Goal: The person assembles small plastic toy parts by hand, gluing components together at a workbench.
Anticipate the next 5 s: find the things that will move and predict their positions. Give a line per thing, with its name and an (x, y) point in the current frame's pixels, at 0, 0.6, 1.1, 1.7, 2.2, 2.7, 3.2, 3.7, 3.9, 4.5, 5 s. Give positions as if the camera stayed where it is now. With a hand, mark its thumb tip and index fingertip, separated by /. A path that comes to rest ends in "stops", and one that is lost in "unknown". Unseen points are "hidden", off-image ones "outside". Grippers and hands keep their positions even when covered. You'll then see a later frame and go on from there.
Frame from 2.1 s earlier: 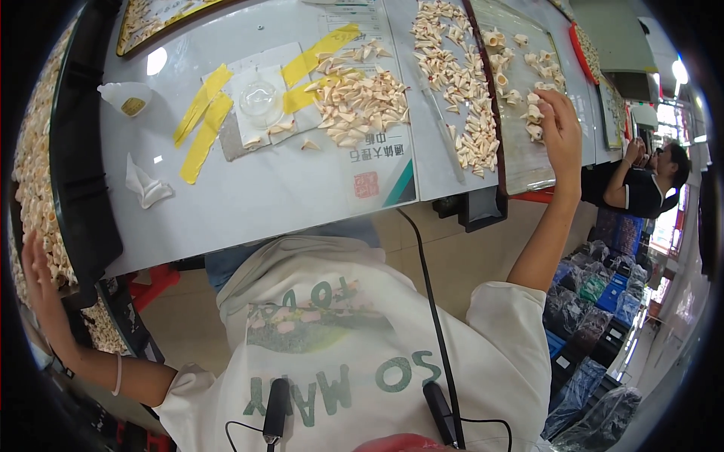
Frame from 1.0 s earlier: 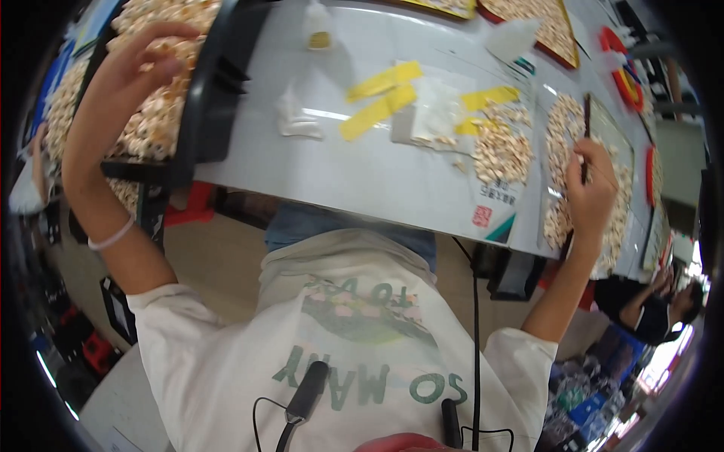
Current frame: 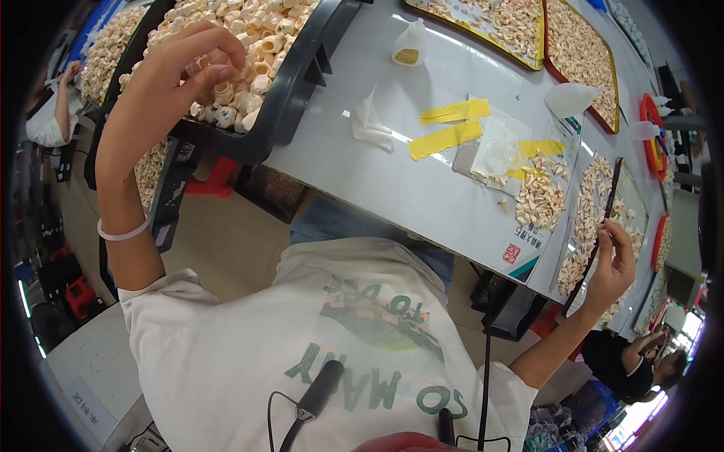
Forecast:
cream doll head: hidden hidden (224, 34) (443, 193) (465, 192) (459, 197) (463, 204) (467, 209) (468, 210) (467, 195) (460, 193)
small pointed toy ear: hidden hidden hidden (585, 220) (580, 209) (578, 202) (552, 169) (515, 157) (522, 160) (519, 149) (479, 205)
left hand: (232, 65)/(233, 61) (243, 76)/(253, 44) (240, 45)/(240, 28) (459, 215)/(452, 186) (472, 206)/(474, 185) (460, 237)/(475, 191) (458, 227)/(476, 191) (463, 226)/(479, 200) (464, 226)/(479, 200) (464, 214)/(478, 182) (459, 223)/(461, 171)
right hand: (603, 233)/(607, 225) (600, 229)/(606, 221) (597, 224)/(602, 217) (584, 223)/(595, 219) (580, 214)/(595, 210) (580, 205)/(588, 199) (557, 174)/(564, 161) (528, 160)/(536, 147) (538, 164)/(542, 151) (528, 160)/(536, 147) (474, 214)/(492, 196)

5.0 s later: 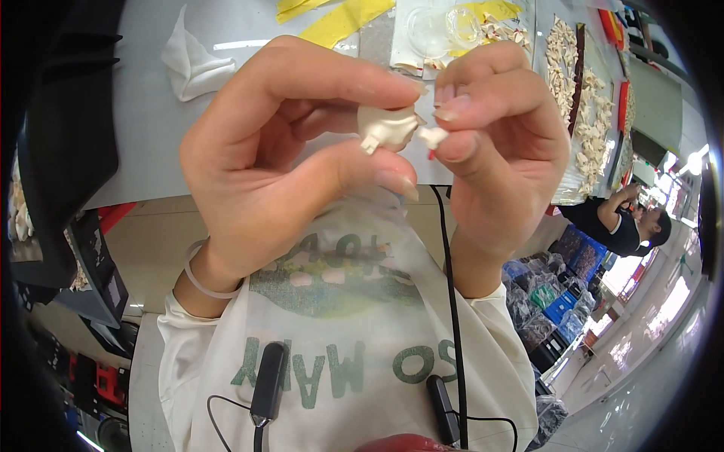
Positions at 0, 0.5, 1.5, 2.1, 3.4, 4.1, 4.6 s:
cream doll head: (387, 125) (393, 147) (382, 96) (370, 111) (380, 87) (418, 175) (432, 162)
small pointed toy ear: (431, 138) (411, 153) (371, 81) hidden hidden hidden hidden
small pointed toy ear: hidden hidden (505, 72) (549, 82) (480, 37) (436, 180) hidden
left hand: (402, 182)/(377, 81) (388, 171)/(386, 114) (396, 137)/(369, 48) (375, 135)/(374, 60) (373, 91)/(386, 49) (433, 228)/(400, 138) (436, 193)/(405, 112)
right hand: (429, 165)/(450, 111) (402, 142)/(440, 125) (519, 76)/(522, 65) (554, 84)/(559, 74) (491, 60)/(508, 42) (438, 174)/(472, 178) (428, 205)/(468, 151)

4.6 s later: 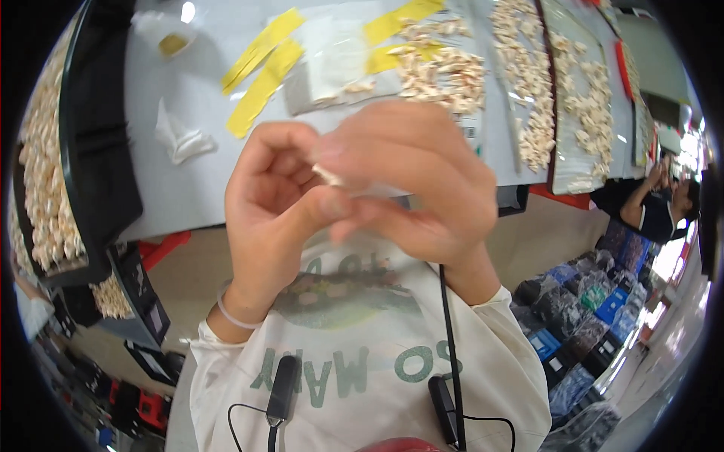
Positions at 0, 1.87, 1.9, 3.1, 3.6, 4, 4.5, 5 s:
cream doll head: hidden hidden hidden hidden (264, 184) (263, 180) (278, 154) (295, 140)
small pointed toy ear: hidden hidden hidden hidden (535, 117) (525, 94) (368, 52) (374, 57)
left hand: (335, 200)/(315, 139) (52, 193)/(53, 175) (51, 198)/(51, 178) (254, 303)/(236, 290) (266, 222)/(270, 160) (268, 227)/(276, 143) (245, 143)/(293, 132) (291, 152)/(303, 106)
right hand: (334, 212)/(341, 157) (553, 74)/(547, 55) (550, 69)/(543, 49) (554, 50)/(554, 45) (532, 125)/(545, 109) (518, 106)/(535, 92) (388, 46)/(375, 31) (406, 64)/(378, 50)

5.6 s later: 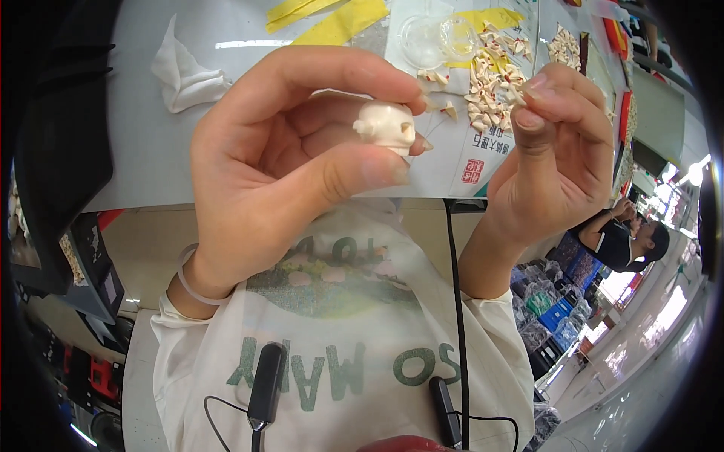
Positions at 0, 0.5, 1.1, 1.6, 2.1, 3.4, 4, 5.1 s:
cream doll head: (386, 127) (403, 169) (402, 200) (389, 192) (386, 192) (401, 190) (401, 195) (392, 188)
small pointed toy ear: (519, 98) (500, 173) (510, 176) (495, 160) (490, 168) (444, 210) (428, 202) (418, 187)
left hand: (413, 171)/(386, 83) (424, 225)/(397, 113) (406, 226)/(404, 156) (398, 225)/(386, 162) (400, 212)/(392, 137) (417, 213)/(404, 161) (407, 227)/(410, 165) (399, 214)/(405, 164)
right hand: (503, 99)/(536, 87) (502, 188)/(520, 164) (504, 181)/(526, 170) (495, 166)/(519, 162) (491, 169)/(514, 168) (458, 214)/(505, 224) (456, 207)/(498, 220) (451, 185)/(485, 192)

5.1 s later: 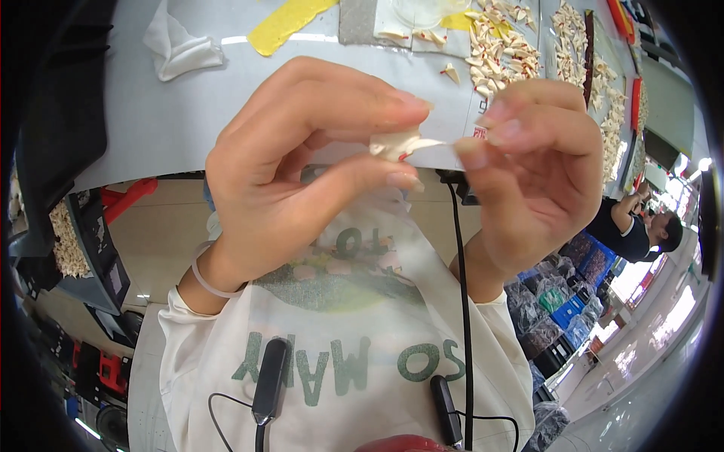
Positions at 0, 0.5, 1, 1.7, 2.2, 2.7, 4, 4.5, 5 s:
cream doll head: (393, 145) (148, 203) (172, 216) (208, 207) (178, 188) (224, 153) (198, 52) (329, 41) (339, 50)
small pointed toy ear: (422, 144) (169, 203) (177, 181) (215, 173) (173, 155) (235, 99) hidden (369, 16) (380, 26)
crumpled white tissue: (179, 49) (180, 91) (196, 177) (254, 199) (430, 29) (446, 79) outside stops
large translucent glue bottle: hidden outside outside outside hidden hidden outside (581, 2) outside
left hand: (402, 178)/(404, 114) (175, 245)/(128, 154) (208, 257)/(144, 167) (253, 236)/(188, 192) (216, 225)/(153, 156) (240, 215)/(222, 106) (230, 70)/(203, 29) (322, 48)/(322, 21) (367, 92)/(335, 23)
right hand: (460, 145)/(498, 145) (236, 105)/(188, 75) (267, 167)/(223, 169) (326, 232)/(286, 219) (486, 86)/(493, 51) (432, 146)/(426, 124) (605, 10)/outside (601, 24)/outside (612, 27)/(607, 4)

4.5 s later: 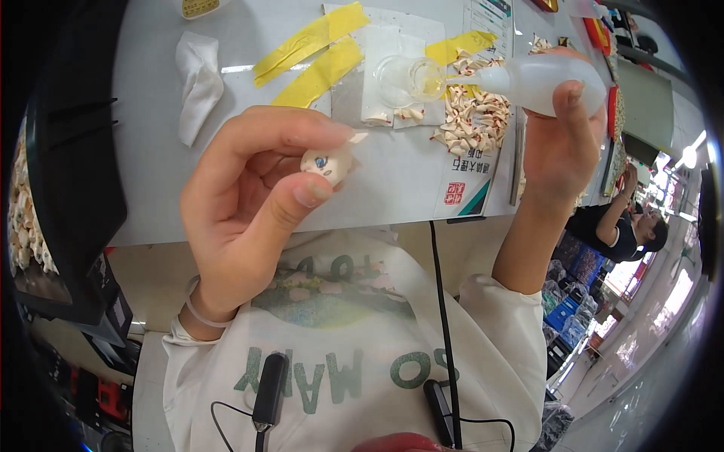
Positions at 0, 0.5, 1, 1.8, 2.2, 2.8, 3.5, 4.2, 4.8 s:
cream doll head: (326, 165) (333, 166) (327, 161) (336, 167) (332, 153) (326, 162) (336, 164) (344, 175) (329, 181)
small pointed toy ear: (355, 139) (364, 140) (361, 146) (365, 171) (357, 159) (350, 164) (359, 168) (369, 181) (357, 183)
small pointed toy ear: hidden hidden hidden hidden hidden hidden hidden (513, 106) (496, 175)
large translucent glue bottle: (543, 85) (554, 96) (553, 81) (502, 14) hidden hidden hidden hidden hidden
left hand: (324, 187)/(317, 133) (357, 206)/(327, 133) (343, 188)/(321, 124) (333, 191)/(325, 135) (324, 171)/(326, 119) (310, 176)/(318, 125) (324, 179)/(328, 131) (337, 191)/(335, 140) (318, 211)/(324, 131)
right hand: (565, 86)/(547, 45) (572, 101)/(574, 63) (582, 87)/(567, 64) (567, 108)/(571, 97) (543, 129)/(547, 118) (548, 122)/(551, 116) (531, 130)/(533, 113) (527, 120)/(528, 110) (513, 180)/(521, 172)

